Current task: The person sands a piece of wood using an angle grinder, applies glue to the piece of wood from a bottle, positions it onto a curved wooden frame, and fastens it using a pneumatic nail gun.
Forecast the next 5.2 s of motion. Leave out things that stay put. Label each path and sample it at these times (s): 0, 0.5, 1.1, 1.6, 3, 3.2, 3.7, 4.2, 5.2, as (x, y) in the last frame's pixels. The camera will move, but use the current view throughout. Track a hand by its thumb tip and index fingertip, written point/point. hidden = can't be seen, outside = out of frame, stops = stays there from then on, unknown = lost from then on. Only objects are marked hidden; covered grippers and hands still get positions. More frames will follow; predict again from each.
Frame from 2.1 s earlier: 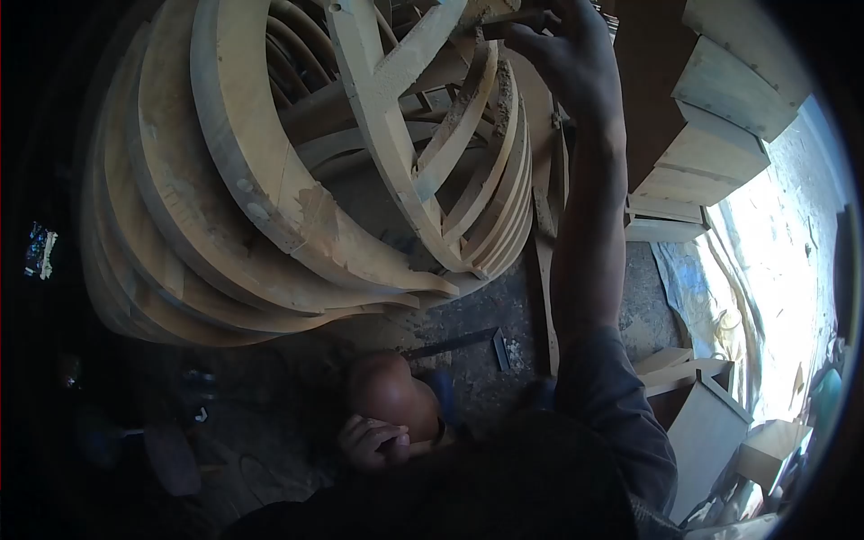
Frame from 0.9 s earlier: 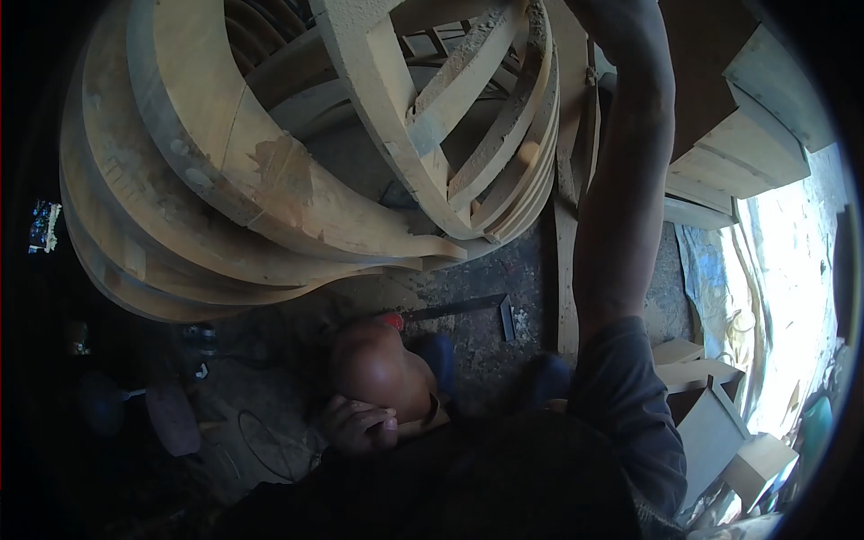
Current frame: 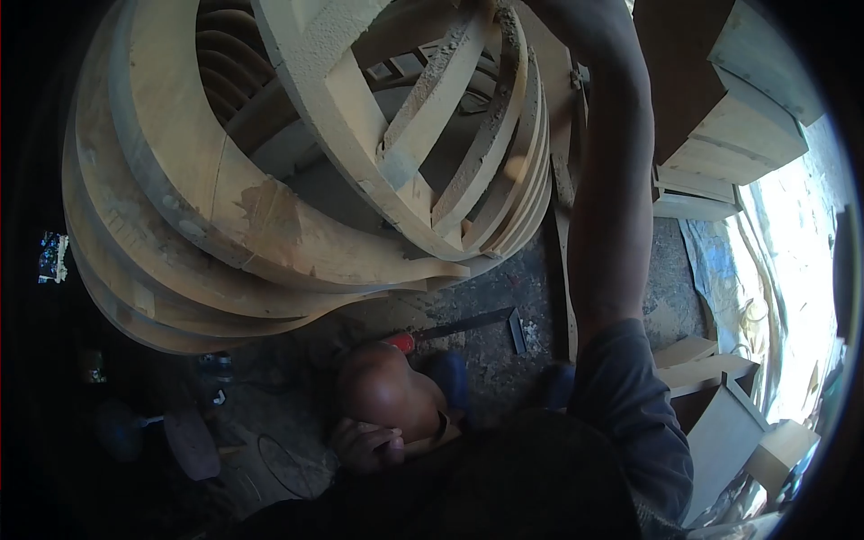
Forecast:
small wooden block: hidden hidden outside outside (326, 379) (240, 415) hidden hidden hidden
angle grinder with sanding disc: hidden hidden hidden hidden hidden (329, 387) (329, 387) (314, 388) (171, 482)
left hand: (397, 435)/(392, 433) (387, 427)/(384, 427) (404, 406)/(402, 405) (409, 398)/(409, 397) (314, 398)/(306, 366) (231, 431)/(225, 412) (345, 383)/(355, 395) (359, 375)/(354, 384) (257, 438)/(254, 411)
right hand: outside outside outside outside (346, 392)/(328, 357) (338, 406)/(319, 381) (418, 395)/(402, 381) (355, 433)/(344, 402) (238, 465)/(218, 377)

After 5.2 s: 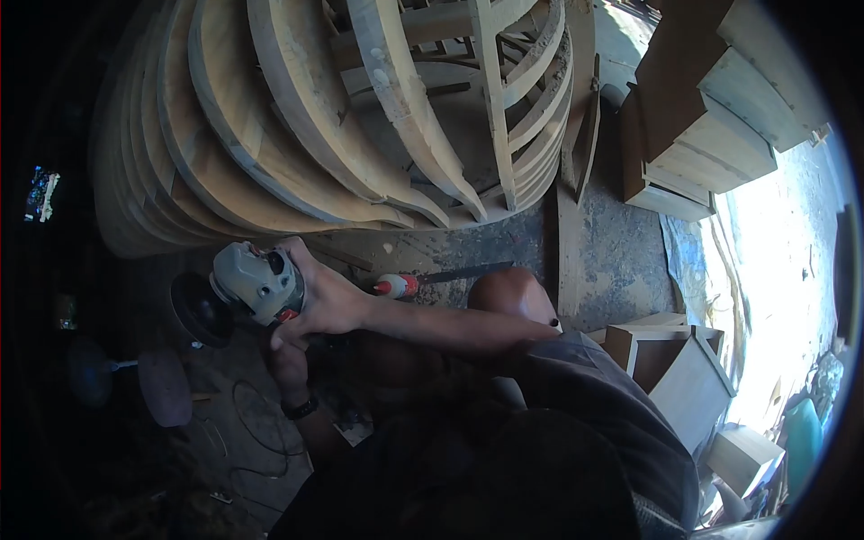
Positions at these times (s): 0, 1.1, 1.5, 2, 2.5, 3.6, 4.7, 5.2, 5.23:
small wooden block: hidden (212, 342) (207, 347) (226, 330) (231, 329) (233, 323) stops
angle grinder with sanding disc: (262, 289) (236, 368) (249, 361) (264, 351) stops
left hand: (276, 342)/(275, 315) (212, 349)/(203, 339) (208, 348)/(197, 336) (229, 332)/(221, 320) (234, 327)/(226, 316) stops
right hand: (276, 345)/(274, 251) (274, 322)/(273, 322) (273, 291)/(280, 319) (283, 274)/(283, 316) (277, 280)/(280, 320) stops

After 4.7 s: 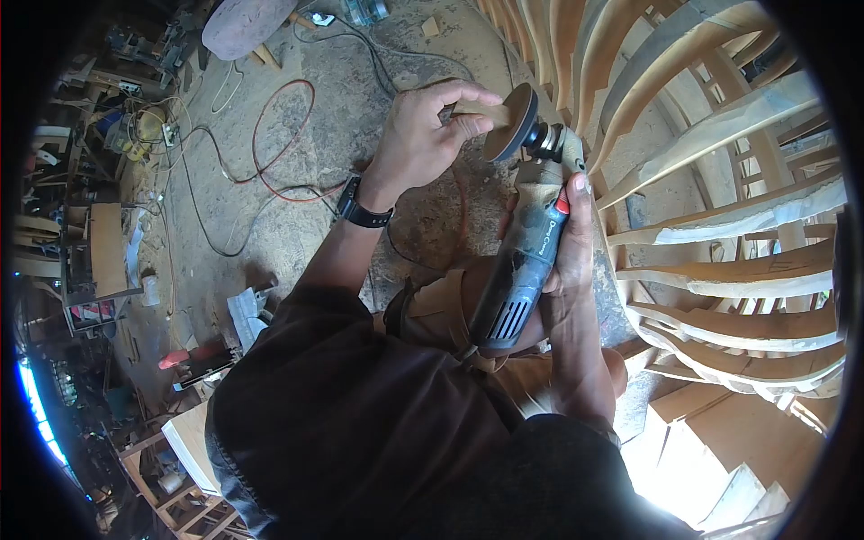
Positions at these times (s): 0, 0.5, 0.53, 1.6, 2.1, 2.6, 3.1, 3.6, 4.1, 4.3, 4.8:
left hand: (485, 121)/(493, 100) (491, 113)/(492, 90) (491, 113)/(493, 90) (485, 123)/(493, 105) (481, 110)/(487, 87) (487, 120)/(495, 100) (487, 126)/(493, 106) (488, 110)/(489, 83) (489, 124)/(490, 101) stops

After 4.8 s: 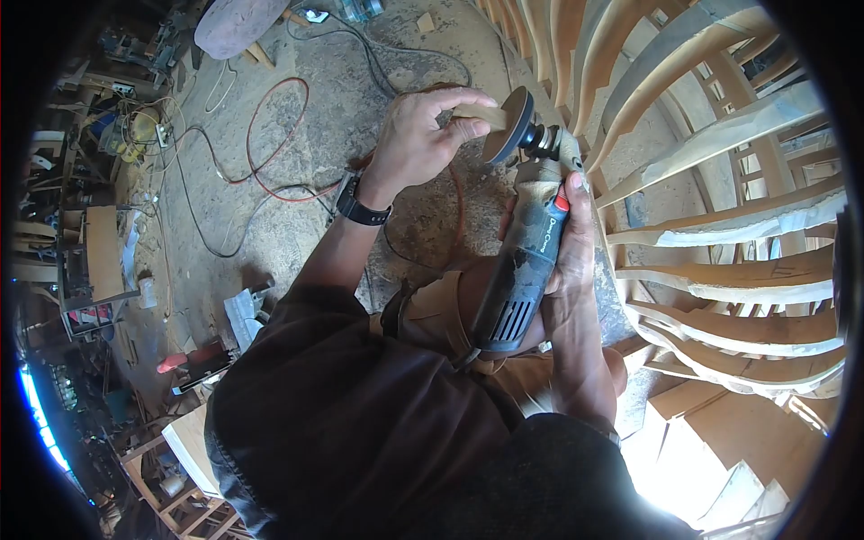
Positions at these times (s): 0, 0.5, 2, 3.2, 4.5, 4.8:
small wooden block: (481, 116) (479, 118) (483, 118) (476, 122) (342, 102) (378, 158)
angle grinder with sanding disc: (532, 236) (531, 238) (534, 236) (529, 239) (505, 207) (527, 186)
left hand: (489, 127)/(491, 102) (489, 128)/(490, 105) (496, 128)/(494, 104) (489, 134)/(489, 110) (330, 107)/(338, 96) (365, 144)/(378, 139)
right hand: (584, 174)/(527, 180) (584, 174)/(527, 182) (582, 172)/(526, 180) (581, 175)/(526, 182) (504, 161)/(519, 161) (538, 142)/(517, 142)

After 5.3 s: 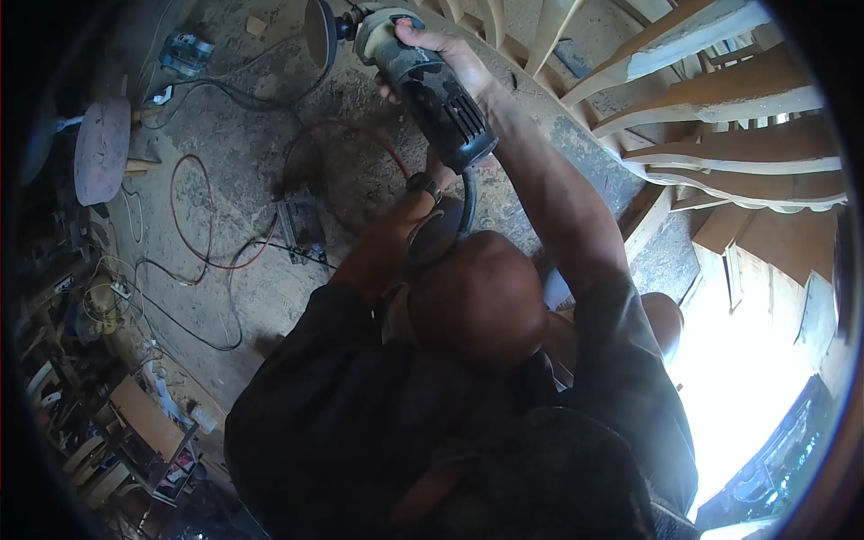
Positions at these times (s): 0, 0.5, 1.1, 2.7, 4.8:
angle grinder with sanding disc: (424, 89) (448, 125) (524, 141) (521, 148) (521, 148)
white and red glue bottle: hidden (378, 185) (394, 101) (427, 99) (427, 99)
left hand: (484, 156)/(470, 136) (390, 188)/(371, 174) (405, 101)/(384, 89) unknown
right hand: (402, 27)/(379, 49) (454, 85)/(429, 92) (548, 124)/(524, 118) unknown

